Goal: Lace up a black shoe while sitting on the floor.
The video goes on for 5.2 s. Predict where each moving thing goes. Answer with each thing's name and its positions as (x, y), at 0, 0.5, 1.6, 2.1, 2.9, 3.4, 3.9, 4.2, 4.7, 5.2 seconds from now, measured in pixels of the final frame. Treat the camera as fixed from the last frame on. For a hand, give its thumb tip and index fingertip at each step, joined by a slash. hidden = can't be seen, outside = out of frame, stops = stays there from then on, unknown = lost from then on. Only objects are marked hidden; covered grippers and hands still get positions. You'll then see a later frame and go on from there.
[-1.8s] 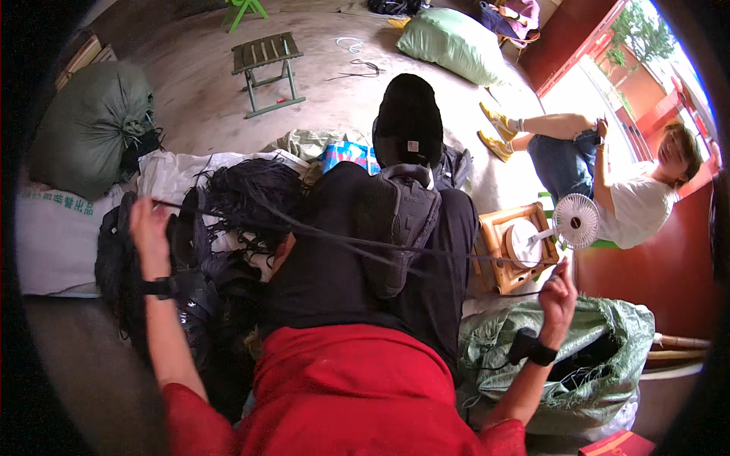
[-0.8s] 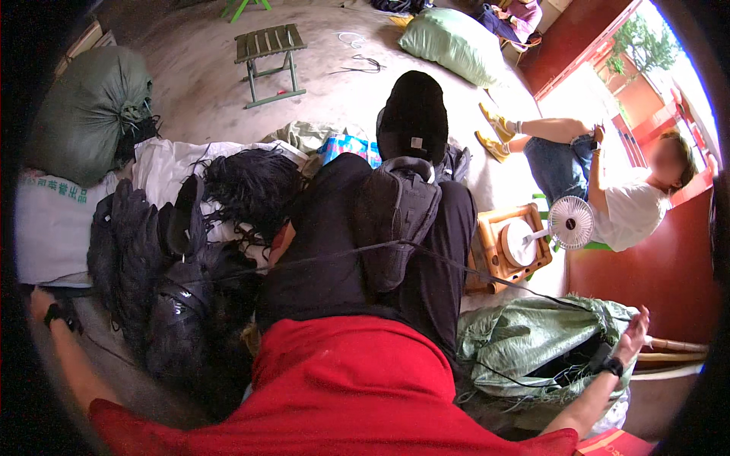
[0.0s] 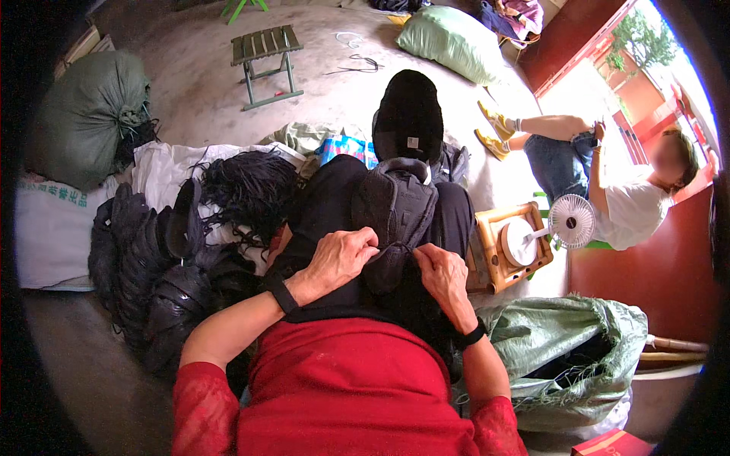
black shoelace: (397, 247) (394, 244) (392, 245) (401, 244) (405, 238) (410, 246) (409, 240) (455, 240) (414, 244) (403, 239)
left hand: (373, 250)/(369, 244) (371, 242)/(366, 240) (374, 243)/(368, 243) (380, 249)/(379, 243) (384, 248)/(391, 240) (386, 245)/(385, 244) (385, 250)/(382, 249) (382, 250)/(380, 247) (407, 220)/(401, 221) (396, 225)/(396, 223)
right hand: (418, 252)/(421, 255) (413, 252)/(419, 252) (406, 248)/(416, 255) (416, 243)/(420, 235) (412, 238)/(418, 236) (412, 253)/(421, 254) (419, 234)/(417, 239) (562, 219)/(558, 212) (444, 228)/(440, 225) (409, 230)/(402, 240)

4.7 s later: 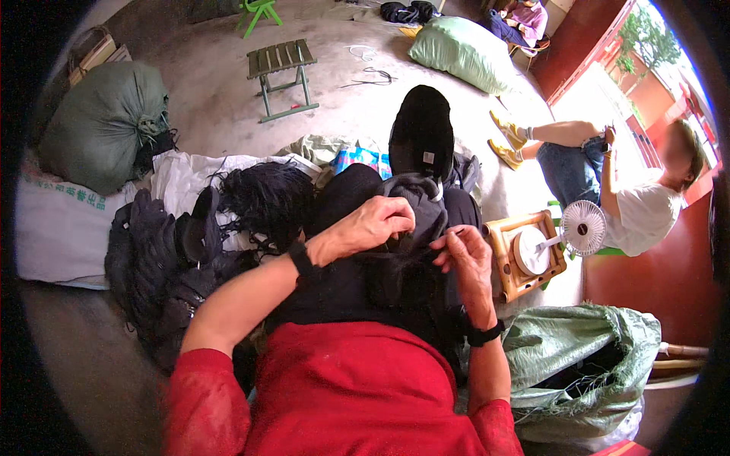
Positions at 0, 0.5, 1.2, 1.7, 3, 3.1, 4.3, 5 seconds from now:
black shoelace: (422, 251) (410, 245) (459, 261) (437, 251) (393, 248) (393, 248) (399, 256) (399, 256)
left hand: (414, 227)/(409, 228) (404, 232)/(405, 230) (375, 240)/(381, 219) (397, 275)/(402, 207) (183, 151)/(190, 145) (172, 154)/(178, 148) (380, 250)/(376, 246) (380, 252)/(372, 255)
right hand: (451, 234)/(447, 232) (416, 236)/(409, 246) (562, 229)/(552, 237) (467, 191)/(456, 200) (530, 262)/(527, 259) (507, 258)/(504, 255) (422, 262)/(426, 263) (423, 262)/(428, 262)

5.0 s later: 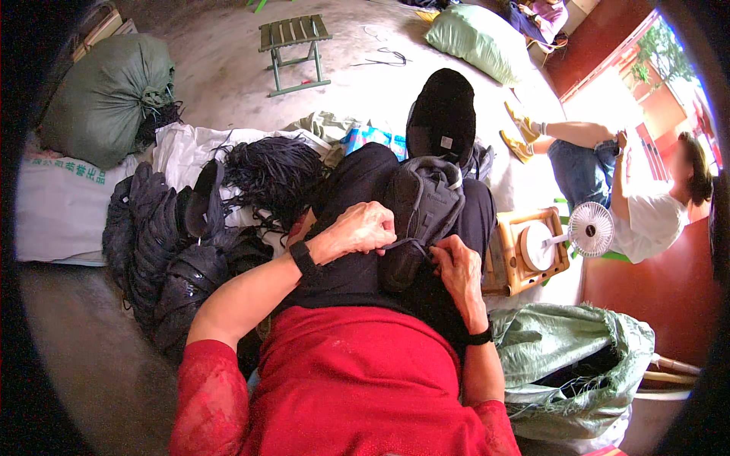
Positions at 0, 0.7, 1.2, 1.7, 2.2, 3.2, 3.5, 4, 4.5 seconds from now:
black shoelace: (411, 242) (426, 244) (427, 245) (456, 234) (473, 239) (506, 223) (472, 237) (426, 229) (522, 244)
left hand: (392, 236)/(384, 238) (397, 241)/(398, 235) (407, 227)/(410, 223) (415, 244)/(415, 228) (411, 248)/(426, 231) (407, 241)/(416, 227) (406, 230)/(400, 228) (441, 214)/(440, 215) (414, 212)/(426, 209)
right hand: (435, 249)/(440, 250) (439, 248)/(443, 235) (435, 247)/(443, 244) (584, 200)/(581, 187) (531, 254)/(529, 245) (618, 209)/(610, 198) (534, 247)/(529, 242) (437, 219)/(426, 217) unknown

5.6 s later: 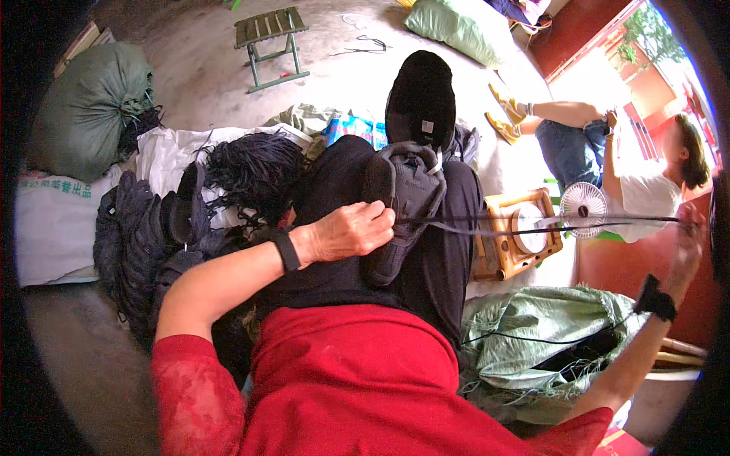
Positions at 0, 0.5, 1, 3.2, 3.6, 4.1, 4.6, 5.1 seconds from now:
black shoelace: (502, 226) (501, 214) (513, 225) (404, 225) stops
left hand: (372, 235)/(376, 227) (397, 196)/(407, 185) (425, 214)/(422, 213) (369, 211)/(368, 205) (377, 211)/(378, 206) (368, 210)/(369, 211) (381, 220)/(380, 214) (387, 215)/(380, 213)
right hand: (696, 228)/(694, 212) (709, 214)/(704, 200) unknown

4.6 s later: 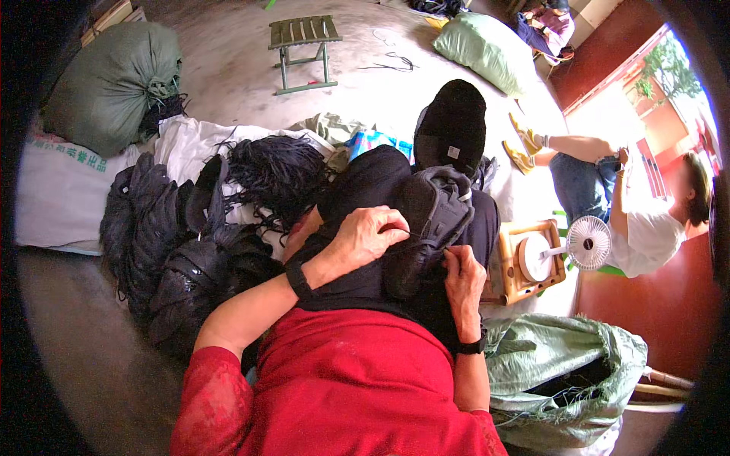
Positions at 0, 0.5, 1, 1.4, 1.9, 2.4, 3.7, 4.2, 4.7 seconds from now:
black shoelace: (427, 243) (426, 243) (437, 248) (441, 252) (462, 233) hidden (510, 223) (506, 230) (500, 240)
left hand: (402, 235)/(401, 229) (407, 231)/(400, 228) (408, 238)/(408, 232) (415, 241)/(419, 233) (433, 249)/(432, 244) (432, 241)/(430, 237) (414, 241)/(414, 232) (394, 232)/(410, 226) (382, 123)/(398, 107)
right hand: (449, 253)/(452, 252) (450, 252)/(452, 253) (451, 250)/(455, 237) (443, 253)/(450, 244) (496, 193)/(489, 189) unknown

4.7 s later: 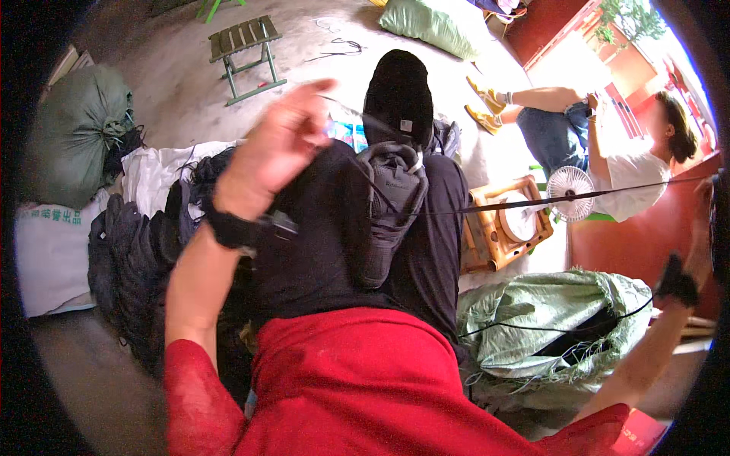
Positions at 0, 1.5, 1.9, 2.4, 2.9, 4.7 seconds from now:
black shoelace: (468, 210) (381, 219) (387, 218) (394, 221) (395, 223) (417, 216)
left hand: (316, 113)/(332, 93) (351, 210)/(351, 206) (365, 210)/(362, 209) (369, 217)/(369, 212) (368, 221)/(370, 208) (395, 237)/(384, 236)

